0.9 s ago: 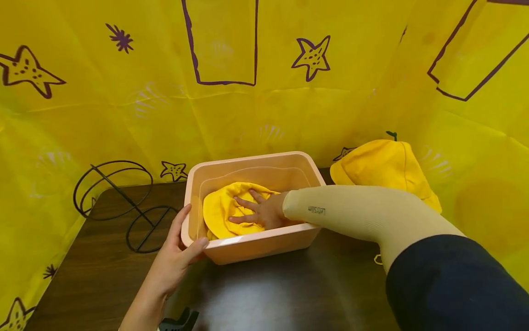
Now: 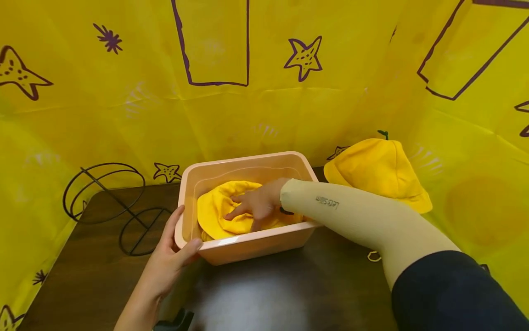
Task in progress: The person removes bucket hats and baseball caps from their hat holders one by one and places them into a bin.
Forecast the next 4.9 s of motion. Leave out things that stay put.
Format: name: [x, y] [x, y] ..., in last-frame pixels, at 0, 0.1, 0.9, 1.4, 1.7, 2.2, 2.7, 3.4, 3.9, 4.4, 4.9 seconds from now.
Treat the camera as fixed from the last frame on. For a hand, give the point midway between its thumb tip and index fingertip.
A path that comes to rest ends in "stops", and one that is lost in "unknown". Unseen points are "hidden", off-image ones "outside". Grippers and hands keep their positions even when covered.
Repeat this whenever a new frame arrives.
yellow bucket hat: [378, 173] [378, 173] [378, 173] [384, 184] [383, 182] [376, 176] [393, 164] [382, 167] [377, 170] [380, 168] [407, 140]
right hand: [233, 227] [234, 219] [345, 126] [361, 157] [367, 159] [380, 148] [408, 138] [384, 141] [380, 147] [386, 144] [420, 107]

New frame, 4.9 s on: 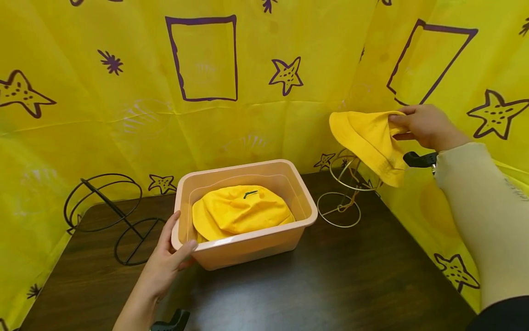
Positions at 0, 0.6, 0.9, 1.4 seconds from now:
yellow bucket hat: [371, 142] [361, 150] [349, 151] [324, 126]
right hand: [387, 115] [369, 124] [351, 130] [339, 94]

